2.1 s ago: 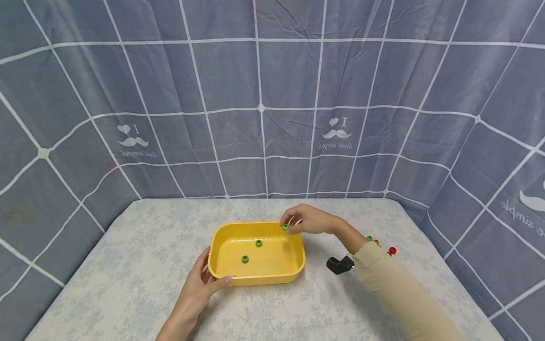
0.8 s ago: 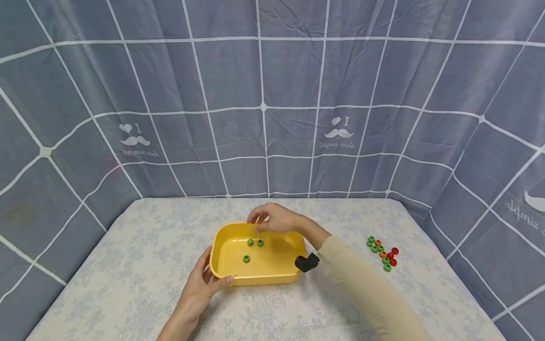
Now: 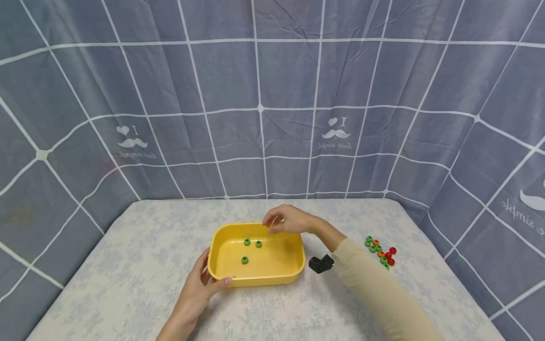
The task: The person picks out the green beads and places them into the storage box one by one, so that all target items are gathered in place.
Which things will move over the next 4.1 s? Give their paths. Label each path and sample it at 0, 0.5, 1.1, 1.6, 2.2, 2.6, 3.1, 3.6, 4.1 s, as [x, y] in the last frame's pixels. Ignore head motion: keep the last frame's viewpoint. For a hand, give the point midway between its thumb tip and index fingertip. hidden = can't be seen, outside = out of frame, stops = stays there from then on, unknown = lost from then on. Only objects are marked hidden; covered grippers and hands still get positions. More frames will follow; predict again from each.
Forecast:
right hand: [264, 230] [278, 227] [302, 225] [327, 221] [352, 225] [363, 234] [367, 239] stops

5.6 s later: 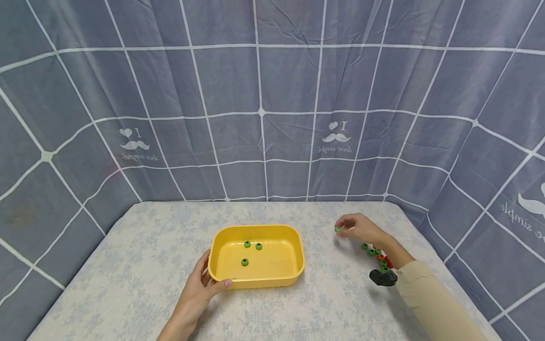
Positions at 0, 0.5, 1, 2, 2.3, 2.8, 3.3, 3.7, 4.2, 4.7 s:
green bead: [337, 229] [321, 228] [296, 226] [259, 228] [250, 226] [267, 273] [267, 273] [267, 273] hidden hidden
right hand: [334, 231] [317, 231] [292, 231] [255, 234] [246, 229] [255, 229] [274, 229] [287, 230] [307, 228] [333, 228]

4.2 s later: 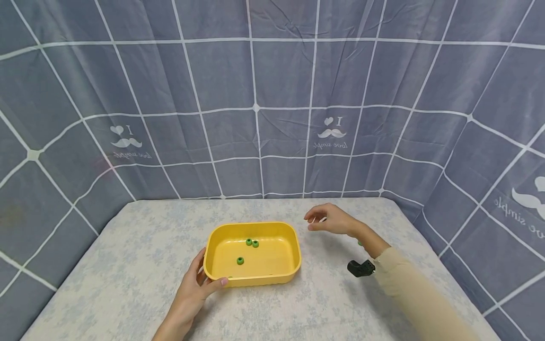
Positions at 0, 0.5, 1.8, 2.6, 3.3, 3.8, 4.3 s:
green bead: [380, 265] [380, 265] [380, 265] [380, 266] [367, 259] [355, 248] [341, 242]
right hand: [303, 225] [329, 225] [379, 263] [376, 270] [363, 264] [352, 253] [337, 246]

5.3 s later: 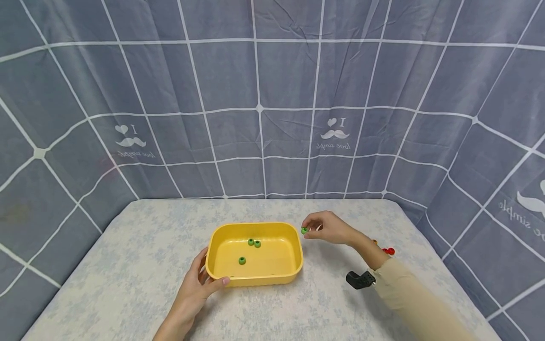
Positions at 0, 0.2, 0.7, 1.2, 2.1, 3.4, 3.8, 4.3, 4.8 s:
green bead: [304, 230] [295, 230] [275, 228] [250, 230] [242, 255] stops
right hand: [300, 234] [290, 234] [270, 232] [247, 230] [270, 228] [320, 230] [342, 236] [367, 249] [373, 261]

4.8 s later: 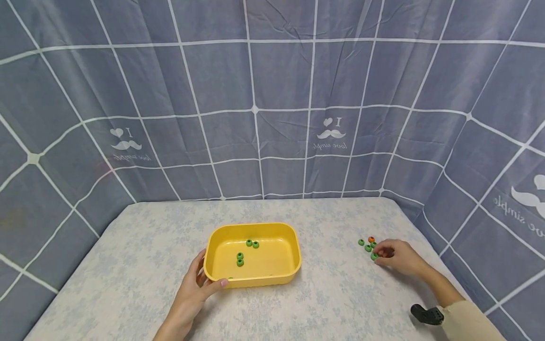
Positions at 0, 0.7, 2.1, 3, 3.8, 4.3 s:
green bead: [375, 256] [372, 252] [328, 233] [288, 228] [247, 226] [221, 254]
right hand: [371, 259] [369, 256] [325, 237] [286, 232] [246, 232] [243, 233]

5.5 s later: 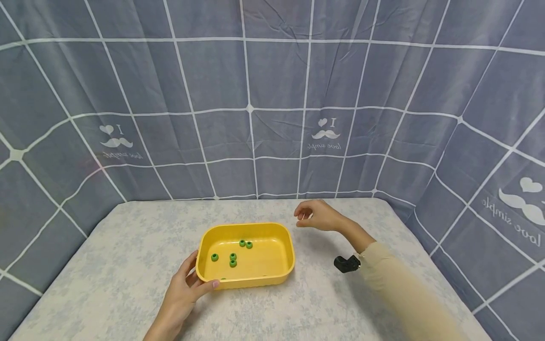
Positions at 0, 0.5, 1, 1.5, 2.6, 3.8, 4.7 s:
green bead: [366, 245] [366, 245] [366, 245] [366, 245] [368, 241] [323, 230] [279, 232]
right hand: [293, 223] [329, 222] [360, 233] [364, 246] [363, 244] [321, 233] [275, 234]

